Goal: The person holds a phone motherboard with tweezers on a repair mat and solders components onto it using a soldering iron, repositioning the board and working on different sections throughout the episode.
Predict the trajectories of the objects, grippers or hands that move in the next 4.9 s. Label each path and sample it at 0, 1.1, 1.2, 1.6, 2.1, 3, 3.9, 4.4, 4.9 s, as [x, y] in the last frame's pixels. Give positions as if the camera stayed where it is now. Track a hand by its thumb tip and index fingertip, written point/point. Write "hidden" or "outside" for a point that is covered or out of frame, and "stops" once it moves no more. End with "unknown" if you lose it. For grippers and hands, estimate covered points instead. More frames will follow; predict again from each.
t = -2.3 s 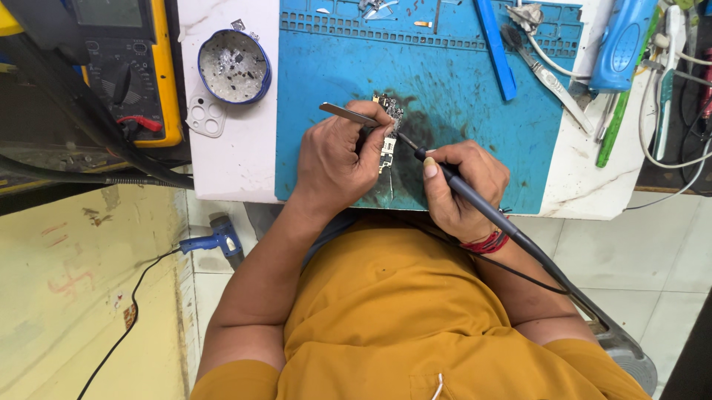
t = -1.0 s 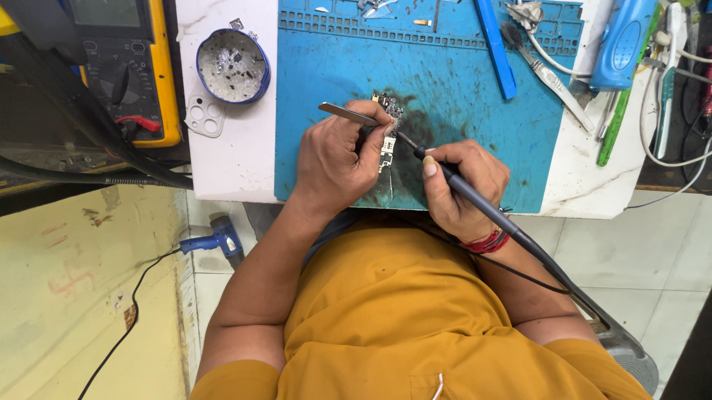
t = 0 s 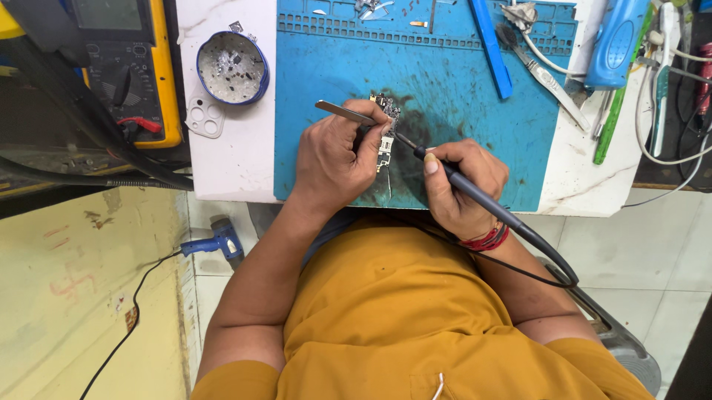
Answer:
grey soldering iron: [467, 187] [468, 187] [467, 189] [453, 195] [464, 187] [468, 176] stops

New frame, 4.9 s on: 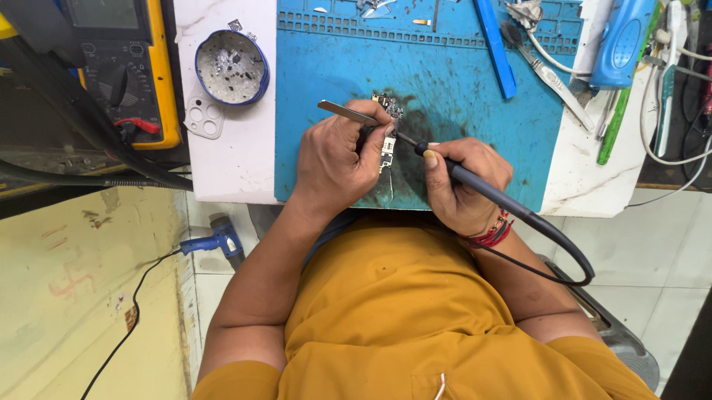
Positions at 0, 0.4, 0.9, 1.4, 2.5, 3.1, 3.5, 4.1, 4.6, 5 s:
grey soldering iron: [471, 180] [470, 180] [469, 181] [470, 182] [475, 185] [406, 166] [414, 165] [443, 160] [487, 189] [470, 191]
metal tweezers: [355, 114] [354, 115] [354, 116] [354, 115] [339, 107] [149, 120] [172, 117] [160, 132] [337, 128] [349, 127]
phone motherboard: [389, 131] [390, 131] [390, 131] [388, 131] [386, 135] [375, 141] [376, 141] [386, 136] stops
left hand: [388, 124]/[382, 116] [388, 124]/[382, 117] [388, 125]/[381, 117] [388, 124]/[382, 116] [379, 119]/[372, 110] [196, 90]/[185, 81] [220, 90]/[214, 84] [220, 98]/[215, 95] [377, 129]/[370, 125] [382, 133]/[376, 128]
right hand: [427, 150]/[437, 150] [428, 150]/[436, 150] [428, 149]/[436, 150] [430, 150]/[437, 151] [434, 144]/[435, 142] [378, 150]/[379, 122] [382, 149]/[389, 121] [414, 145]/[444, 105] [452, 159]/[451, 156] [432, 160]/[437, 159]

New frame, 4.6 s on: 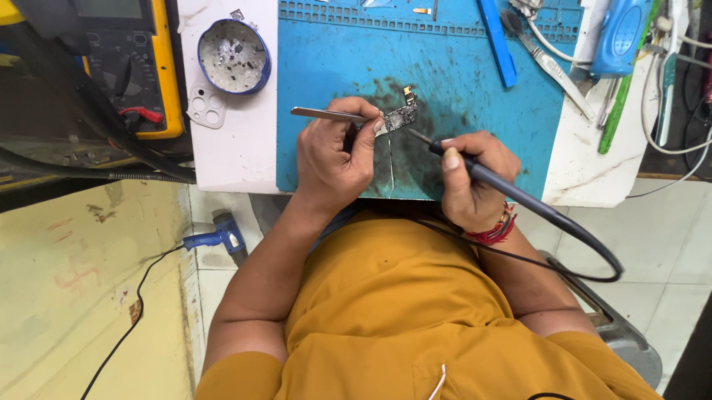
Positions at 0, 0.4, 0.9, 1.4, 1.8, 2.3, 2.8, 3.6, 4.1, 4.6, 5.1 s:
grey soldering iron: [487, 177] [470, 179] [464, 178] [461, 179] stops
metal tweezers: [338, 117] [350, 115] stops
right hand: [453, 147]/[452, 144] [433, 148]/[438, 147] [425, 149]/[430, 146] stops

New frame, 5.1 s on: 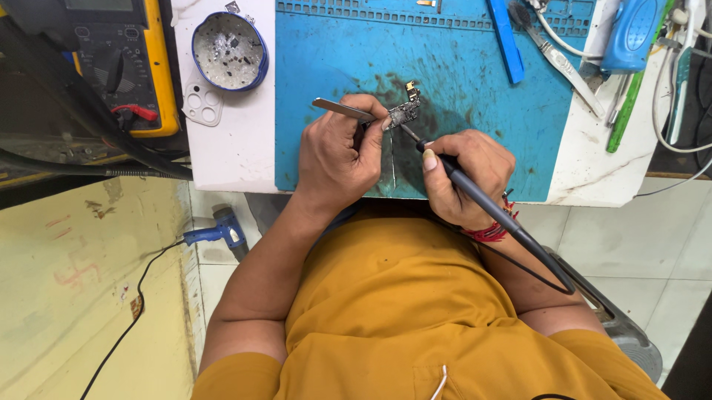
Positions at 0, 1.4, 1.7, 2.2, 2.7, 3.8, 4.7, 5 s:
grey soldering iron: [464, 183] [475, 174] [472, 173] [472, 173] [472, 174] [472, 171] [459, 185] [459, 185]
right hand: [430, 148]/[433, 148] [439, 139]/[445, 141] [434, 139]/[440, 143] [433, 138]/[440, 142] [433, 139]/[439, 141] [432, 139]/[454, 128] [425, 152]/[430, 150] [423, 152]/[430, 149]

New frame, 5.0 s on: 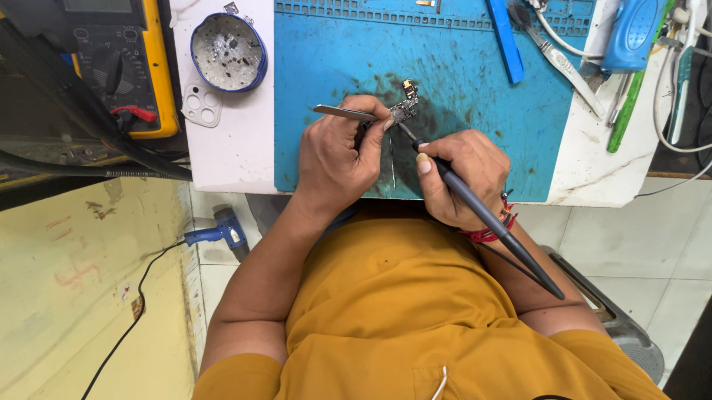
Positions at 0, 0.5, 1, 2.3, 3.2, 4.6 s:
grey soldering iron: [458, 186] [460, 185] [461, 185] [440, 166] [432, 171] [467, 173]
right hand: [423, 153]/[429, 150] [427, 150]/[432, 149] [426, 149]/[431, 149] [421, 137]/[419, 114] [410, 149]/[420, 124] [430, 145]/[435, 143]

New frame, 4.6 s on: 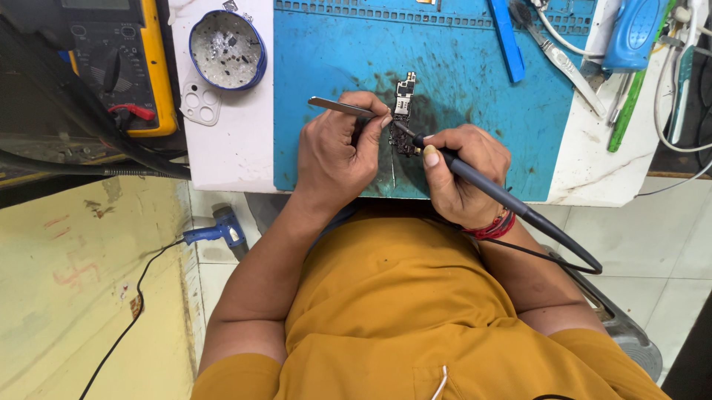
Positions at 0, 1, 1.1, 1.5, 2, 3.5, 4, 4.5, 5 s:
grey soldering iron: [467, 172] [466, 178] [466, 177] [467, 178] [467, 179] [461, 170] [433, 145] [440, 153] [455, 150]
right hand: [430, 144]/[435, 142] [428, 149]/[432, 149] [428, 150]/[432, 150] [427, 150]/[431, 149] [427, 150]/[431, 148] [429, 136]/[439, 118] [424, 134]/[420, 105] [425, 135]/[431, 111] [428, 135]/[456, 111]

